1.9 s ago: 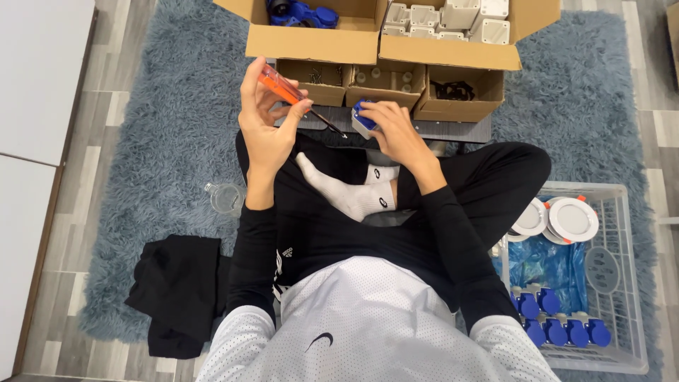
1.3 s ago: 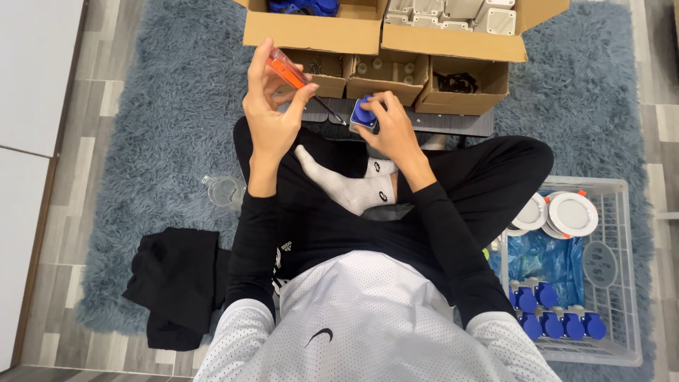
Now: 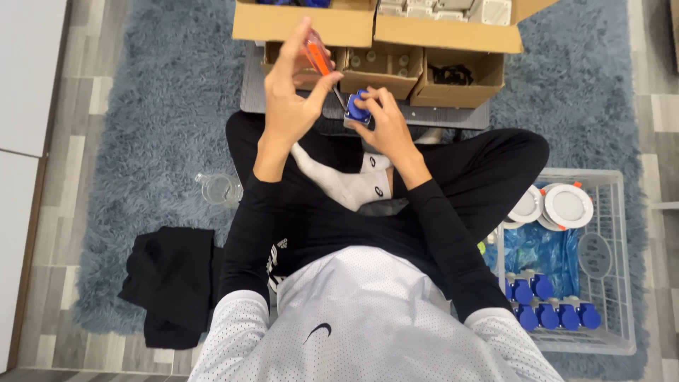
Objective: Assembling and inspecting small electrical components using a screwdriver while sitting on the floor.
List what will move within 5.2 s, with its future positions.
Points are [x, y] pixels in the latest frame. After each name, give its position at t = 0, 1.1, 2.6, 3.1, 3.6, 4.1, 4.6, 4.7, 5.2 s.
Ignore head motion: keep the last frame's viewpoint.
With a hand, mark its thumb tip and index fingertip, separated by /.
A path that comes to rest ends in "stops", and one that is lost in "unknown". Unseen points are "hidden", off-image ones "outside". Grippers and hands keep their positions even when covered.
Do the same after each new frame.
orange-handled screwdriver: [325, 70] [337, 65] [341, 61] stops
left hand: [342, 79]/[307, 23] [332, 43]/[334, 8] [348, 51]/[343, 12] [351, 54]/[344, 13] [356, 56]/[345, 13] [362, 63]/[349, 26] [360, 62]/[349, 23] [355, 58]/[349, 19] [351, 56]/[348, 21]

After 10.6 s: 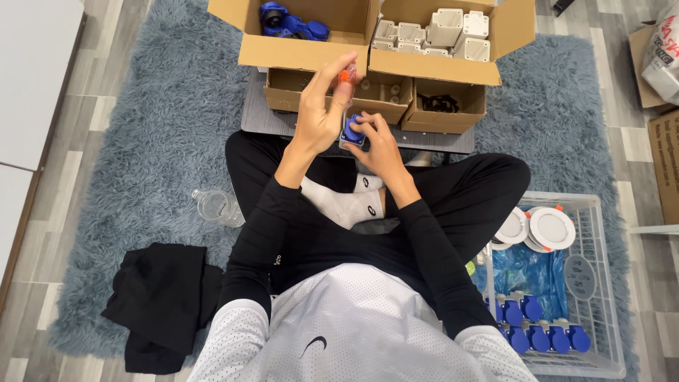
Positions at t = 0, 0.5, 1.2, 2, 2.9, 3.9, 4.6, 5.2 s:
orange-handled screwdriver: [346, 90] [343, 87] [342, 93] [349, 99] [357, 251] [340, 251] stops
white socket box with blue cap: [353, 132] [353, 132] [354, 132] [354, 134] [355, 134] [338, 212] [344, 215] [347, 217]
left hand: [351, 86]/[355, 55] [351, 84]/[350, 53] [343, 80]/[349, 54] [352, 109]/[357, 61] [371, 264]/[381, 254] [326, 213]/[331, 196] [334, 215]/[340, 197] [337, 216]/[341, 199]
right hand: [345, 146]/[351, 126] [345, 146]/[351, 127] [345, 146]/[351, 127] [345, 147]/[351, 128] [343, 149]/[356, 111] [330, 233]/[332, 188] [345, 230]/[346, 196] [351, 227]/[351, 199]

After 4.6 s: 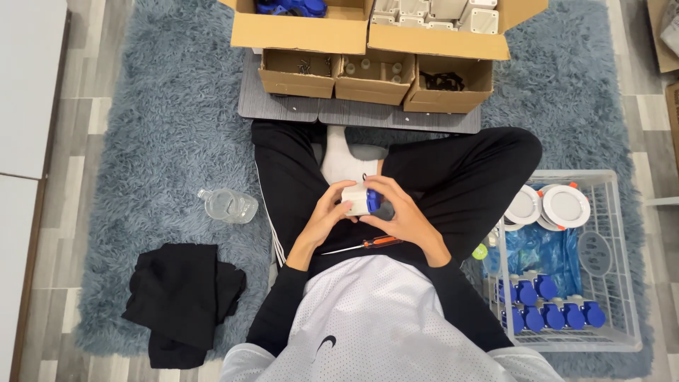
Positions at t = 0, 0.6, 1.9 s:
white socket box with blue cap: [360, 201] [363, 202] [374, 192]
left hand: [350, 201]/[354, 182] [353, 202]/[355, 184] [361, 193]/[357, 162]
right hand: [362, 216]/[362, 182] [368, 213]/[366, 184] [377, 203]/[381, 176]

